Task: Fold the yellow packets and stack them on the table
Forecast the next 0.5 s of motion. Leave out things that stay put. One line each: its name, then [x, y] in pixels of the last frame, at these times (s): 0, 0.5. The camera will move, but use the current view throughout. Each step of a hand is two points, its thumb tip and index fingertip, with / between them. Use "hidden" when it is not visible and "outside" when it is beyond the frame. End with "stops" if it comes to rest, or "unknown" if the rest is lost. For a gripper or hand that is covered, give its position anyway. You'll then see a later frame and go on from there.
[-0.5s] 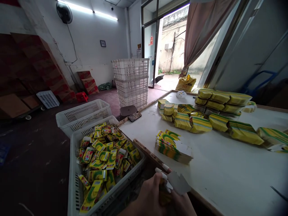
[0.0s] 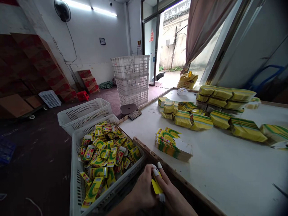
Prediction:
right hand: [161, 190]/[152, 170] [160, 194]/[155, 190]

